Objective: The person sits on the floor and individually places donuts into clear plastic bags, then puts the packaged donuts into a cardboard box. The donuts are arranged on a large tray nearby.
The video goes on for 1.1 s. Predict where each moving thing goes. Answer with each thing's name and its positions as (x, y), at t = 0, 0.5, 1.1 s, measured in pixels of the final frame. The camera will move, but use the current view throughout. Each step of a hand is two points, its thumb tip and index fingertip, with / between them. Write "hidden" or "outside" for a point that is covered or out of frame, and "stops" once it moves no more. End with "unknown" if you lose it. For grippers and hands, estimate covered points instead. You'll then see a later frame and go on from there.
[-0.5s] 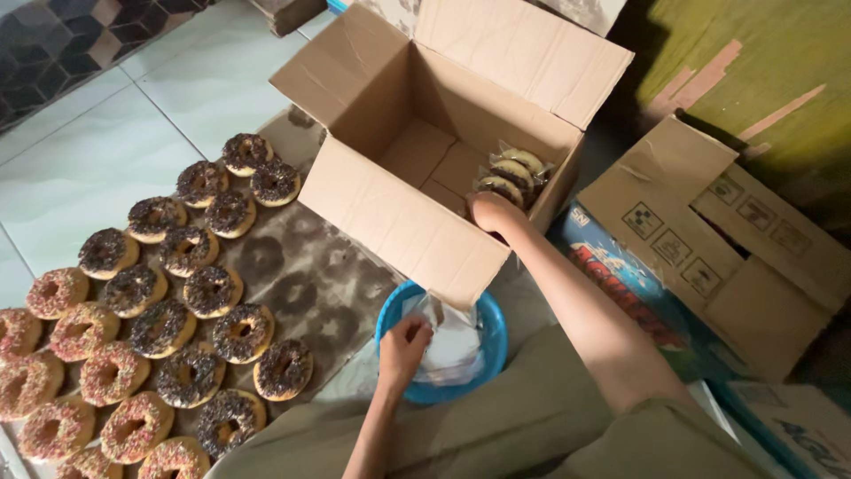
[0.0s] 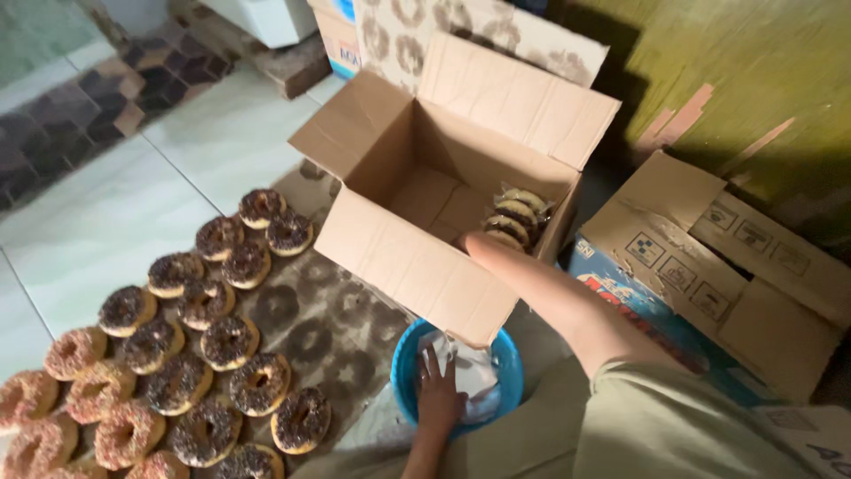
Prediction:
clear plastic bag: (463, 371) (454, 361) (485, 421)
left hand: (466, 397)/(451, 348) (447, 368)/(445, 365) (491, 451)/(451, 409)
right hand: (454, 245)/(456, 244) (509, 244)/(506, 245) (508, 401)/(514, 395)

